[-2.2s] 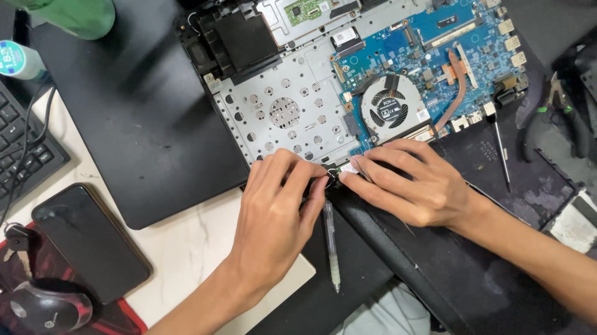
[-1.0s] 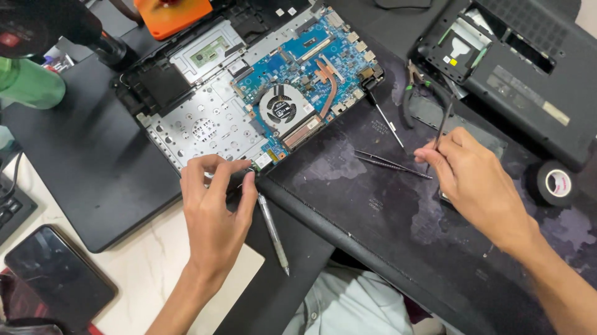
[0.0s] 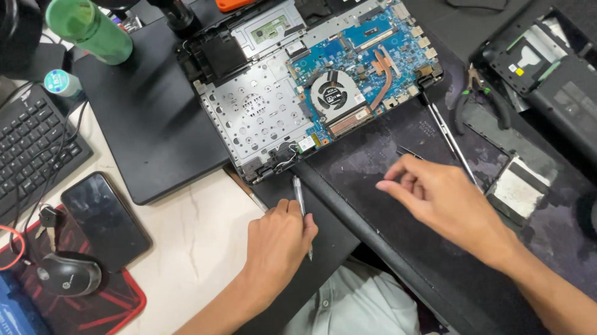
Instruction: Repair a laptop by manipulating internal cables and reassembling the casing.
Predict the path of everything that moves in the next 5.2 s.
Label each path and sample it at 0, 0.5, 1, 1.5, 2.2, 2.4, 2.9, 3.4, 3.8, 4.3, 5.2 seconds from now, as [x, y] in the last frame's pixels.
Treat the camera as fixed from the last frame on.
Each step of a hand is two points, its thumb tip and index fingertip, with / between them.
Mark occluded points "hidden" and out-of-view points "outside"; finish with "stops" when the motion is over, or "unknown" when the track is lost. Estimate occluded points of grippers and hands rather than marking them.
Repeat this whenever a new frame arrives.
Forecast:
black laptop bottom cover: [555, 93] [555, 93] [555, 93] [555, 93] [555, 93] outside outside [388, 154] [312, 91] [304, 81] [298, 79]
translucent grey pen: [302, 209] [352, 210] [432, 143] [443, 156] stops
left hand: [309, 217]/[295, 222] [353, 227]/[339, 221] [378, 220]/[361, 212] [356, 197]/[347, 194] [517, 177]/[504, 171] [546, 182]/[529, 181] [572, 135]/[552, 88] [299, 130]/[330, 83] [141, 132]/[205, 96] [218, 113]/[202, 70] [202, 115]/[193, 93]
right hand: [384, 186]/[395, 179] [362, 215]/[352, 206] [432, 155]/[433, 138] [447, 90]/[466, 59] [531, 125]/outside [538, 129]/[589, 59] [579, 52]/outside [527, 56]/[515, 27] [487, 25]/[474, 14] [442, 44]/[435, 30] [428, 46]/[425, 26]

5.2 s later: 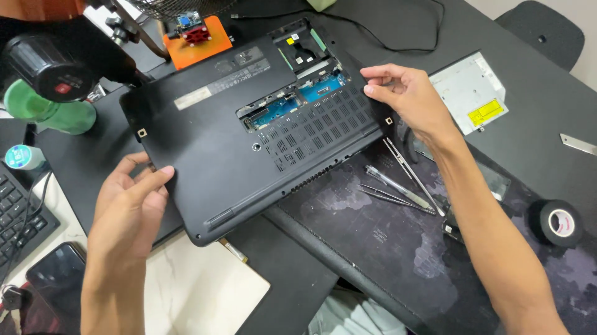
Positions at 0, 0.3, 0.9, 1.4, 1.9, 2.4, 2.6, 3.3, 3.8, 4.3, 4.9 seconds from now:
open laptop body with blue motherboard: [266, 119] [266, 119] [266, 119] [266, 119] [266, 119] [266, 119] [268, 126] [260, 146] [243, 137] [264, 141] [259, 136]
black laptop bottom cover: [257, 128] [261, 127] [253, 124] [260, 129] [259, 128] [265, 125] [265, 132] [250, 157] [213, 156] [221, 168] [207, 170]
left hand: [164, 171]/[156, 151] [172, 174]/[163, 157] [158, 165]/[148, 140] [176, 176]/[164, 155] [184, 184]/[157, 169] [288, 191]/[291, 168] [283, 193]/[288, 172] [263, 210]/[262, 187] [244, 195]/[229, 170] [250, 209]/[232, 183] [166, 246]/[147, 226]
right hand: [368, 91]/[363, 74] [368, 91]/[364, 74] [365, 92]/[361, 74] [365, 100]/[363, 76] [365, 98]/[367, 84] [367, 97]/[375, 95] [369, 111]/[378, 102] [379, 176]/[387, 158] [309, 188]/[316, 162] [282, 199]/[275, 175] [273, 211]/[263, 189]

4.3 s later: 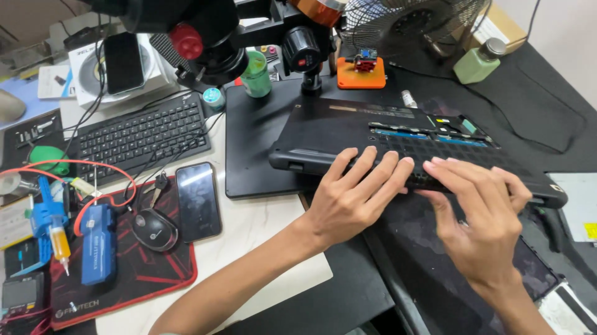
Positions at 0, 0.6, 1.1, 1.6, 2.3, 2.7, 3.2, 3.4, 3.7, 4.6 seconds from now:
open laptop body with blue motherboard: [401, 149] [393, 145] [397, 145] [399, 145] [397, 163] [382, 164] [380, 164] [398, 137] [400, 118] [364, 99]
black laptop bottom cover: [401, 144] [388, 143] [392, 143] [392, 142] [395, 162] [381, 164] [379, 163] [398, 133] [400, 125] [366, 103]
left hand: [400, 184]/[406, 157] [327, 183]/[328, 162] [334, 201]/[320, 179] [298, 177]/[301, 168] [293, 132]/[308, 141] [290, 132]/[305, 139] [273, 132]/[285, 123] [261, 124]/[267, 106] [260, 124]/[256, 92] [402, 141]/[401, 87]
right hand: [426, 188]/[435, 166] [402, 199]/[409, 176] [367, 195]/[362, 175] [375, 188]/[370, 176] [369, 226]/[362, 206] [477, 164]/[485, 150] [500, 183]/[487, 176] [505, 174]/[505, 155] [486, 169]/[500, 132] [461, 153]/[477, 133]

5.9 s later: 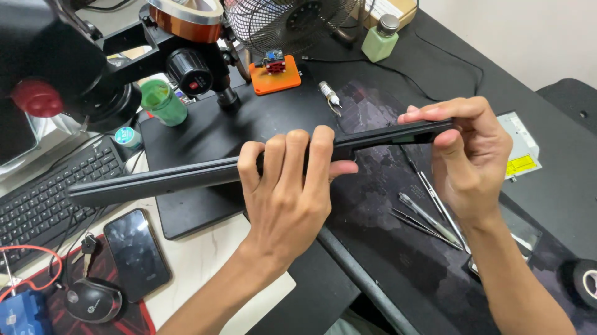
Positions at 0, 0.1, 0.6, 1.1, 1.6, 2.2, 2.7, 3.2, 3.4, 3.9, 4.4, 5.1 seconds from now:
open laptop body with blue motherboard: [271, 156] [269, 154] [305, 147] [311, 152] [300, 144] [302, 132] [302, 123] [307, 156] [305, 190] [294, 190] [279, 171] [272, 166]
black laptop bottom cover: [271, 166] [270, 164] [307, 157] [313, 161] [303, 152] [306, 143] [305, 131] [306, 154] [304, 189] [294, 188] [279, 171] [271, 162]
left hand: [353, 158]/[323, 130] [354, 158]/[323, 130] [313, 176]/[263, 139] [263, 194]/[188, 175] [158, 205]/[122, 176] [165, 194]/[152, 182] [169, 188]/[157, 171] [181, 219]/[176, 203] [198, 243]/[198, 233] [192, 218]/[200, 218] [177, 195]/[178, 185] [233, 208]/[198, 181]
right hand: [447, 135]/[437, 122] [437, 138]/[438, 116] [421, 132]/[429, 118] [452, 122]/[434, 121] [444, 113]/[428, 116] [392, 150]/[397, 115] [397, 128]/[400, 122] [417, 155]/[411, 140] [419, 172]/[404, 155] [390, 157]/[377, 155] [368, 139]/[357, 147] [363, 128]/[350, 118]

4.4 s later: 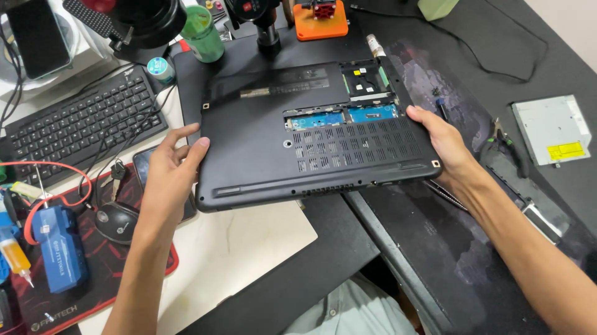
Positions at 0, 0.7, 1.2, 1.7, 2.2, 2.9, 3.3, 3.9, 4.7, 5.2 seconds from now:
black laptop bottom cover: [312, 132] [305, 121] [306, 121] [307, 119] [314, 133] [315, 129] [310, 131] stops
thin metal pry tool: [484, 207] [484, 207] [484, 207] [484, 207] [484, 207] [484, 207] [491, 177] [508, 197] [493, 205] [509, 174]
black screwdriver with blue cap: [442, 110] [442, 110] [442, 110] [442, 110] [442, 110] [442, 110] [442, 110] [442, 110] [486, 143] [472, 133]
left hand: [205, 143]/[203, 133] [275, 161]/[243, 126] [334, 161]/[328, 134] [335, 159]/[327, 134] [332, 193]/[338, 172] [348, 192]/[353, 169] [460, 221]/[458, 202] [485, 190]/[477, 180] [473, 180]/[463, 186] [463, 169]/[451, 175]
right hand: [413, 109]/[398, 117] [416, 95]/[402, 82] [418, 89]/[402, 79] [473, 126]/[455, 115] [423, 183]/[420, 163] [494, 154]/[494, 140] [498, 193]/[513, 170] [507, 199]/[504, 186] [483, 201]/[476, 186] [512, 189]/[504, 177]

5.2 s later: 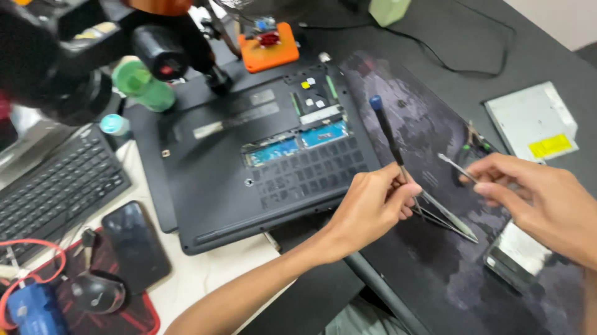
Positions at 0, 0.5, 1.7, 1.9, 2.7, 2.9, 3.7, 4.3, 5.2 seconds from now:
thin metal pry tool: [471, 177] [430, 189] [430, 189] [430, 189] [430, 189] [430, 189] [430, 189] [430, 189] hidden
black screwdriver with blue cap: [399, 163] [431, 163] [495, 143] [469, 156] [373, 144] [374, 168] [316, 192] [344, 180] [372, 161]
bunch of small black screws: [399, 102] [399, 102] hidden hidden [253, 192] [251, 193] [269, 197] hidden hidden
left hand: [417, 184]/[408, 189] [422, 199]/[410, 198] [344, 139]/[340, 133] [280, 185]/[277, 178] [256, 207]/[252, 186] [256, 201]/[252, 188] [268, 205]/[267, 196] [255, 203]/[248, 193] [253, 198]/[254, 187]
right hand: [478, 191]/[470, 177] [454, 166]/[442, 159] [528, 135]/[530, 126] [495, 149]/[495, 141] [354, 129]/[355, 121] [340, 153]/[333, 145] [291, 206]/[277, 183] [299, 193]/[301, 180] [339, 175]/[333, 145]

